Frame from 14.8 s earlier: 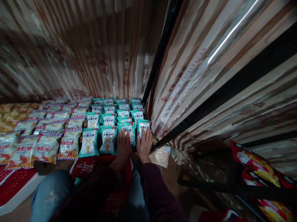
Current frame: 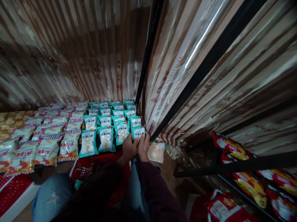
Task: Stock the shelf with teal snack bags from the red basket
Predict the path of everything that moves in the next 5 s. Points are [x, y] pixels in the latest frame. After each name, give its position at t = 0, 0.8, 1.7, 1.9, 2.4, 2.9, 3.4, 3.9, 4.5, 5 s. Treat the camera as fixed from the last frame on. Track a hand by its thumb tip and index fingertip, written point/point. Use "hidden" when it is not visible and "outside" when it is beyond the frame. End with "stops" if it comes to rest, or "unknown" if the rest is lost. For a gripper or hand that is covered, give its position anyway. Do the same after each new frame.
left hand: [136, 138]/[134, 135] [136, 138]/[136, 129] [136, 141]/[137, 133] [136, 141]/[138, 133] [135, 143]/[138, 134] [136, 143]/[137, 135] [136, 146]/[139, 139] [136, 146]/[139, 141] [123, 147]/[124, 141] [122, 146]/[123, 140]
right hand: [144, 135]/[144, 131] [143, 132]/[147, 128] [141, 134]/[146, 127] [143, 134]/[145, 126] [141, 139]/[145, 130] [137, 143]/[141, 135] [139, 142]/[139, 133] [139, 143]/[140, 133] [126, 140]/[128, 131] [125, 136]/[128, 129]

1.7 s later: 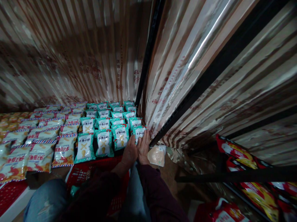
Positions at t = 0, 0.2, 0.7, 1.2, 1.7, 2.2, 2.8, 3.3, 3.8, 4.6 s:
left hand: [135, 145]/[136, 136] [135, 146]/[137, 137] [134, 147]/[137, 137] [135, 148]/[137, 139] [135, 151]/[139, 144] [135, 151]/[139, 145] [121, 153]/[123, 146] [120, 152]/[121, 144] [120, 145]/[116, 136] unknown
right hand: [140, 139]/[146, 130] [142, 138]/[145, 130] [141, 143]/[144, 134] [136, 148]/[141, 139] [138, 147]/[139, 137] [138, 148]/[140, 138] [125, 144]/[126, 135] [124, 140]/[127, 132] [122, 134]/[129, 128] [124, 134]/[131, 127]

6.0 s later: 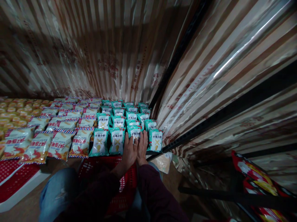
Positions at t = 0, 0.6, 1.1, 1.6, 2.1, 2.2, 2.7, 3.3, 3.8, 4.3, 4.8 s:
teal snack bag: [117, 141] [117, 138] [118, 135] [118, 135] [116, 136] [117, 136] [113, 137] stops
teal snack bag: [100, 142] [100, 142] [100, 142] [100, 142] [100, 142] [99, 141] [100, 139] [101, 136] [98, 136] [98, 141] [98, 141]
left hand: [135, 142]/[134, 136] [121, 148]/[121, 141] [119, 145]/[120, 138] [120, 146]/[119, 138] [115, 149]/[116, 141] [111, 149]/[112, 142] [101, 152]/[101, 144] [101, 150]/[101, 143] [103, 144]/[105, 136] [106, 121]/[107, 115] [107, 123]/[106, 116]
right hand: [137, 140]/[141, 132] [122, 150]/[122, 140] [120, 146]/[121, 137] [120, 146]/[122, 136] [118, 148]/[119, 138] [116, 149]/[115, 140] [106, 157]/[103, 143] [106, 152]/[103, 142] [108, 134]/[104, 126] [107, 117]/[105, 113] [108, 114]/[106, 109]

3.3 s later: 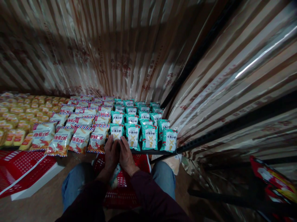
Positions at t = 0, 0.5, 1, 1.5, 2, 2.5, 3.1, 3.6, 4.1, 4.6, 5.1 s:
left hand: [117, 147]/[116, 141] [119, 142]/[121, 134] [121, 119]/[121, 114] [122, 121]/[121, 114] [122, 117]/[120, 111] [134, 128]/[132, 119] [136, 133]/[135, 124] [135, 134]/[136, 126] [134, 135]/[133, 128] [131, 139]/[129, 131] [123, 145]/[120, 135]
right hand: [121, 150]/[119, 140] [124, 132]/[120, 124] [121, 116]/[119, 112] [121, 113]/[120, 108] [120, 111]/[118, 107] [129, 108]/[128, 105] [129, 110]/[128, 107] [141, 124]/[140, 118] [138, 134]/[138, 126] [137, 138]/[137, 130] [132, 137]/[134, 129]

